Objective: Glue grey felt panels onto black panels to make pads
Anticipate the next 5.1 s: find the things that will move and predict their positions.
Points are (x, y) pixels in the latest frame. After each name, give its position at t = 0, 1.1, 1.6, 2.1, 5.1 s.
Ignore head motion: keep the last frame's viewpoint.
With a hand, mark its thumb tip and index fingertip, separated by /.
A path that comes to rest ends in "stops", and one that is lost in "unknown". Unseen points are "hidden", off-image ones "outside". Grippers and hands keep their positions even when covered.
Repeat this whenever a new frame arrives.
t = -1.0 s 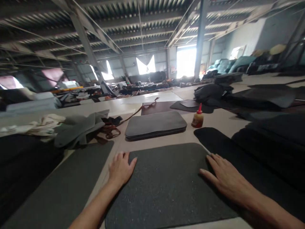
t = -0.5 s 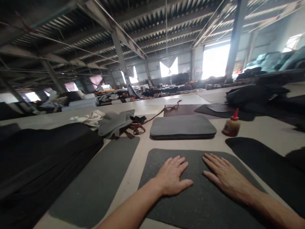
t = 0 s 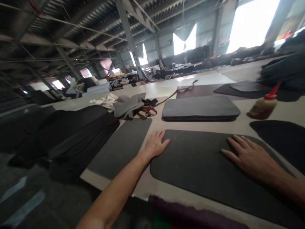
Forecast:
grey felt-topped pad: (210, 167) (211, 183) (202, 122) (195, 68) (195, 105)
left hand: (170, 141)/(165, 132) (158, 211)/(164, 176) unknown

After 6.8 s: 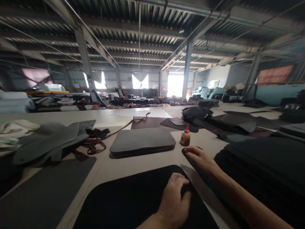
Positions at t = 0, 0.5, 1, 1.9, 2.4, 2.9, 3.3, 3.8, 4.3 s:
glue bottle with red nozzle: (185, 138) (185, 138) (184, 138) (178, 200) (149, 220) outside outside outside outside
left hand: (185, 196)/(191, 185) (195, 212)/(195, 202) (192, 205)/(187, 176) outside/(161, 184) outside outside outside outside outside

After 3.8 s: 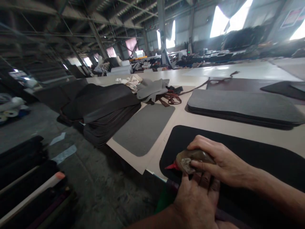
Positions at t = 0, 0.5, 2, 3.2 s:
glue bottle with red nozzle: (193, 162) (188, 145) outside hidden
left hand: outside/(221, 174) (220, 199)/(219, 180) (204, 170)/(206, 155) (203, 163)/(194, 144)
right hand: (191, 161)/(189, 155) (187, 144)/(185, 140) outside unknown

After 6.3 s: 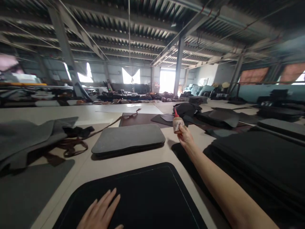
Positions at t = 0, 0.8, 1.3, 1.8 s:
glue bottle with red nozzle: (178, 124) (171, 134) stops
right hand: (180, 124)/(179, 124) (172, 134)/(173, 133) (211, 167)/(209, 164) (205, 175)/(204, 174)

